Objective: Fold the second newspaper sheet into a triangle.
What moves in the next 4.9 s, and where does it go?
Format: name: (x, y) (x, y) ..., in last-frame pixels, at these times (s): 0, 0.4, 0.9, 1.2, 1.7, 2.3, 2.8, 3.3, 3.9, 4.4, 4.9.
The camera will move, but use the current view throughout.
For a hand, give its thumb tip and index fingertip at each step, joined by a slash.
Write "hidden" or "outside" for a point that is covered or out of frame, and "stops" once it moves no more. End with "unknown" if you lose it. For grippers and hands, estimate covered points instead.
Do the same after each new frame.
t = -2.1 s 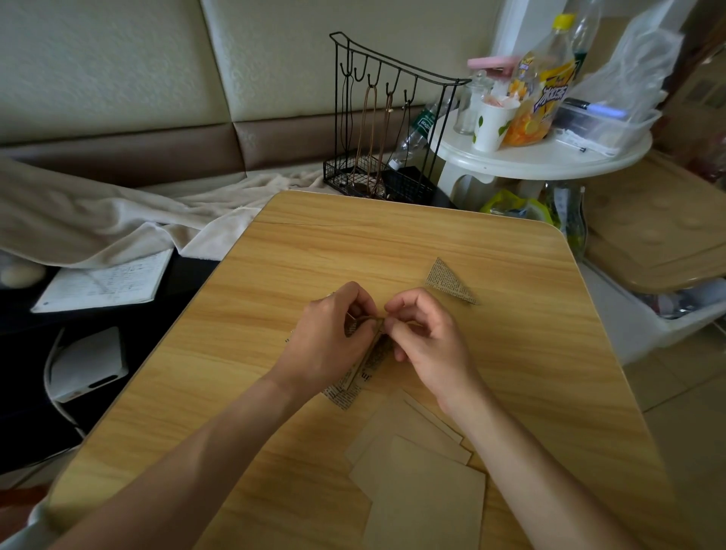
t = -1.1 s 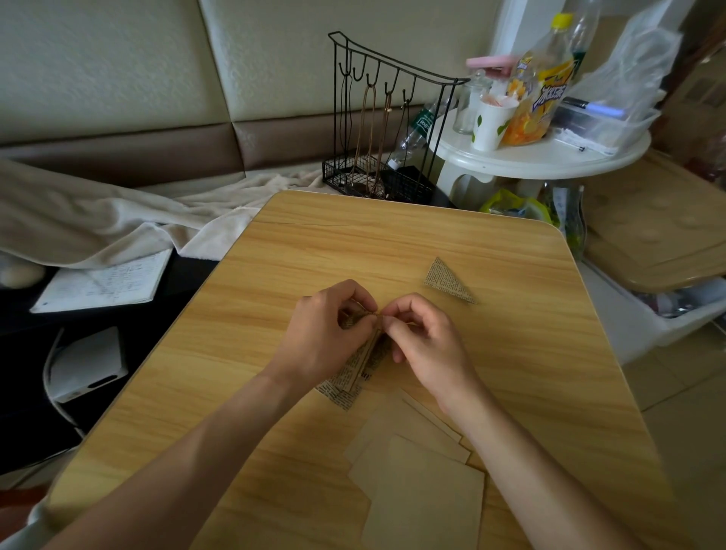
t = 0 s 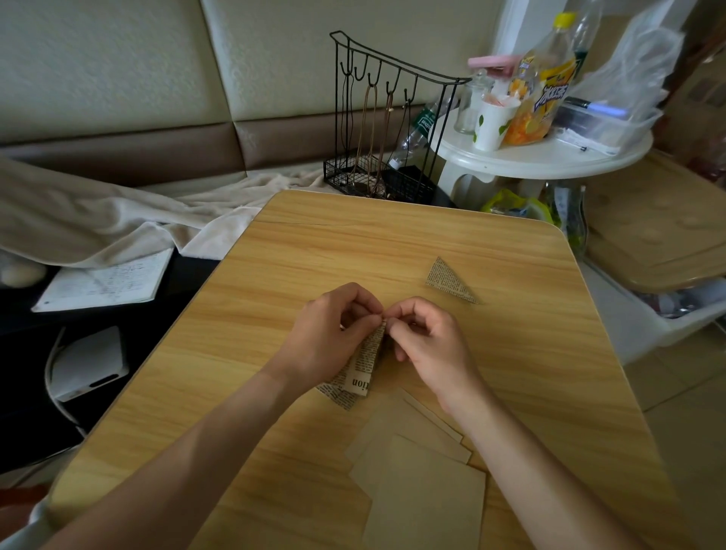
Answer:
newspaper sheet with bold headline letters: (361, 361) (362, 366) (364, 366) (363, 360) (364, 353) (363, 357) (366, 352) (365, 324) (372, 334) (381, 352) (402, 352)
creased newspaper sheet: hidden hidden hidden hidden hidden hidden hidden hidden hidden (334, 304) (300, 311)
stack of newspaper sheets: (337, 392) (337, 392) (337, 392) (337, 392) (337, 392) (337, 392) (337, 392) (337, 392) (337, 392) (301, 339) (280, 347)
left hand: (376, 320)/(378, 314) (378, 325)/(377, 312) (380, 326)/(377, 311) (381, 326)/(373, 312) (370, 306)/(374, 305) (368, 298)/(370, 309) (355, 295)/(356, 304) (360, 302)/(362, 312) (362, 318)/(365, 319) (357, 335)/(359, 329) (385, 346)/(394, 333)
right hand: (388, 323)/(383, 322) (387, 317)/(384, 324) (388, 314)/(385, 323) (386, 309)/(384, 318) (382, 316)/(379, 326) (378, 319)/(378, 335) (379, 318)/(370, 327) (386, 312)/(383, 325) (387, 311)/(387, 321) (399, 317)/(403, 326) (417, 322)/(431, 318)

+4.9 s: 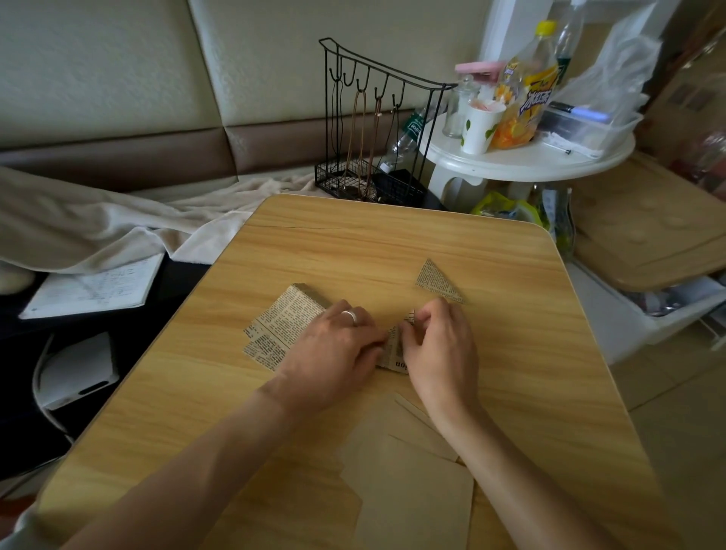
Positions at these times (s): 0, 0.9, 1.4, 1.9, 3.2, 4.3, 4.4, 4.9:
newspaper sheet with bold headline letters: (392, 353) (381, 349) (380, 344) (385, 344) (380, 342) (391, 336) (393, 336) (382, 313)
left hand: (375, 348)/(384, 334) (364, 351)/(364, 327) (356, 356)/(340, 337) (375, 356)/(379, 326) (375, 364)/(368, 325) (383, 366)/(391, 327) (386, 365)/(396, 326) (391, 368)/(396, 334)
right hand: (407, 323)/(420, 319) (400, 345)/(388, 334) (411, 346)/(412, 331) (405, 349)/(394, 323) (397, 348)/(389, 327) (422, 343)/(428, 336) (424, 343)/(429, 332) (421, 353)/(412, 327)

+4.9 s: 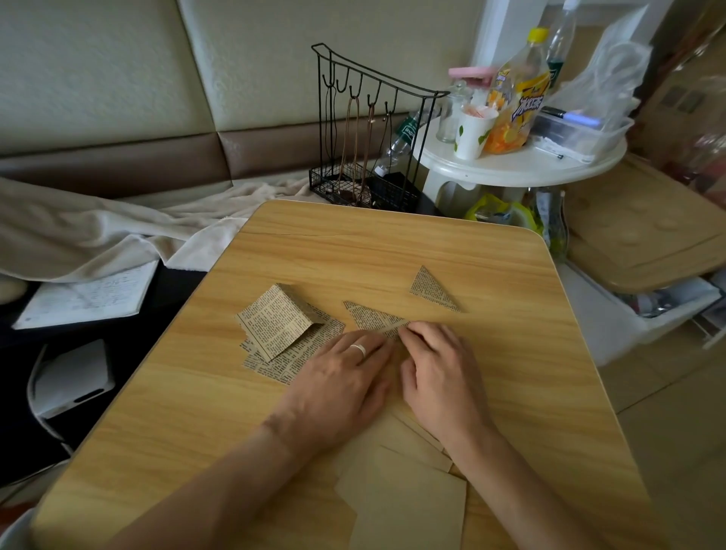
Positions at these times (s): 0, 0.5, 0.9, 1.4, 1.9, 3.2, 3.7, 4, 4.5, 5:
newspaper sheet with bold headline letters: (375, 322) (379, 324) (381, 326) (383, 344) (377, 339) (384, 339) (383, 340) (385, 341) (387, 341) (380, 338)
left hand: (385, 378)/(389, 343) (374, 377)/(376, 350) (373, 378)/(373, 357) (380, 359)/(378, 334) (384, 372)/(366, 320) (386, 374)/(369, 314) (386, 375)/(367, 315) (388, 377)/(361, 323) (389, 374)/(379, 314) (387, 374)/(378, 311)
right hand: (414, 361)/(405, 335) (414, 362)/(399, 348) (427, 363)/(429, 346) (413, 367)/(390, 340) (388, 348)/(385, 314) (414, 346)/(413, 329) (409, 349)/(408, 327) (416, 349)/(418, 331) (403, 353)/(400, 317) (386, 352)/(386, 310)

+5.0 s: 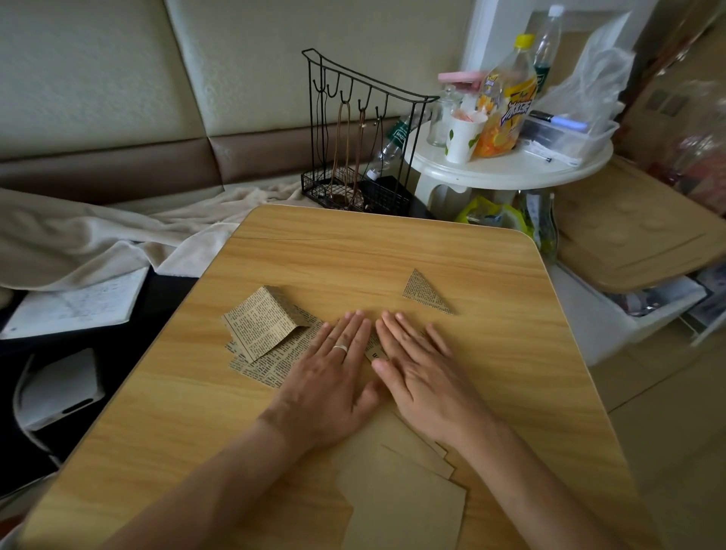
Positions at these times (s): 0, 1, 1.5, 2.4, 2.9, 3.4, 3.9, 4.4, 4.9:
newspaper sheet with bold headline letters: (373, 342) (374, 344) (377, 342) (373, 340) (379, 341) (380, 357) (377, 362) (380, 371) (386, 369)
stack of plain brown paper squares: (399, 483) (406, 483) (418, 489) (416, 490) (433, 497) (436, 492) (436, 492) (428, 496) (429, 493)
left hand: (381, 378)/(372, 314) (377, 369)/(376, 316) (382, 369)/(368, 311) (373, 365)/(367, 312) (374, 363)/(364, 311) (372, 354)/(367, 329) (375, 365)/(367, 338) (380, 400)/(368, 354) (390, 424)/(368, 348)
right hand: (380, 356)/(379, 313) (373, 358)/(374, 313) (390, 363)/(392, 316) (379, 353)/(378, 312) (399, 359)/(405, 318) (391, 358)/(394, 328) (386, 356)/(385, 339) (380, 346)/(406, 342) (416, 332)/(428, 330)

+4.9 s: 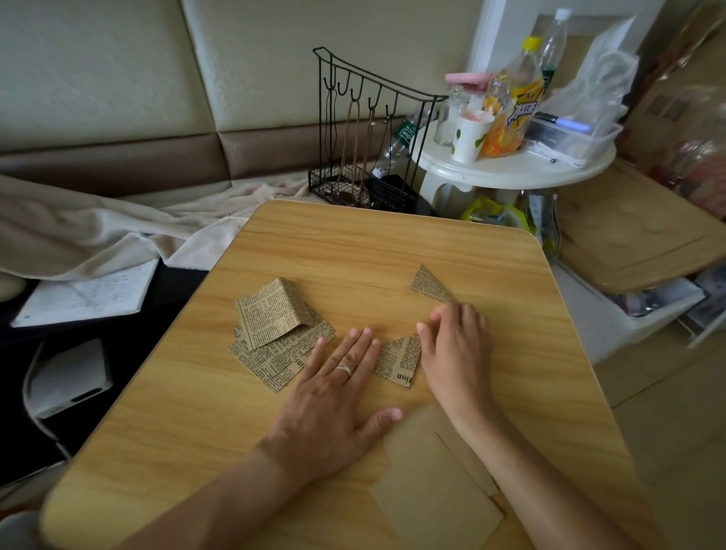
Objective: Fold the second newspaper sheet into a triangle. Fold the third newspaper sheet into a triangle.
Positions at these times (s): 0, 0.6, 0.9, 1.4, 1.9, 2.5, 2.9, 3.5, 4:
newspaper sheet with bold headline letters: (395, 359) (389, 357) (385, 357) (385, 350) (410, 302) (412, 301) stops
creased newspaper sheet: (271, 313) (271, 313) (271, 313) (271, 313) (271, 313) (271, 313) (275, 308) (334, 316) (366, 348)
stack of plain brown paper squares: (436, 480) (447, 483) (448, 486) (448, 486) (447, 474) (432, 451) (416, 453) (416, 445) (416, 445)
left hand: (400, 411)/(377, 339) (397, 401)/(379, 332) (379, 404)/(353, 345) (392, 377)/(374, 327) (414, 414)/(409, 350) (399, 411)/(402, 359) (297, 331)/(296, 299) (313, 294)/(315, 311) (346, 318)/(352, 338)
right hand: (423, 325)/(435, 324) (400, 352)/(399, 312) (397, 352)/(401, 311) (397, 345)/(387, 326) (405, 327)/(404, 299) (404, 332)/(408, 301) (359, 363)/(353, 337) (363, 345)/(365, 319) (381, 319)/(405, 346)

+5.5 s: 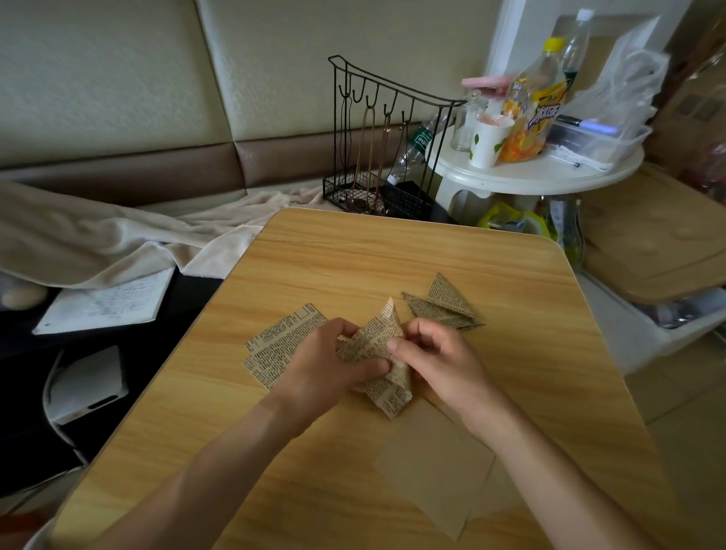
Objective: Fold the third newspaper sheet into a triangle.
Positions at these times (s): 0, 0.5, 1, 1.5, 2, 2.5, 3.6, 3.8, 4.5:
creased newspaper sheet: (382, 357) (382, 353) (385, 362) (376, 364) (368, 359) (369, 362) (365, 353) (365, 355) (357, 352)
left hand: (391, 366)/(369, 341) (386, 363)/(373, 338) (383, 356)/(374, 342) (371, 350)/(372, 343) (361, 344)/(367, 341) (359, 351)/(366, 348) (367, 335)/(363, 331) (365, 335)/(362, 336) (355, 337)/(356, 334)
right hand: (387, 341)/(385, 346) (384, 345)/(394, 353) (387, 338)/(392, 346) (391, 344)/(397, 351) (393, 341)/(395, 348) (390, 346)/(394, 350) (397, 337)/(399, 343) (394, 338)/(396, 344) (401, 335)/(397, 341)

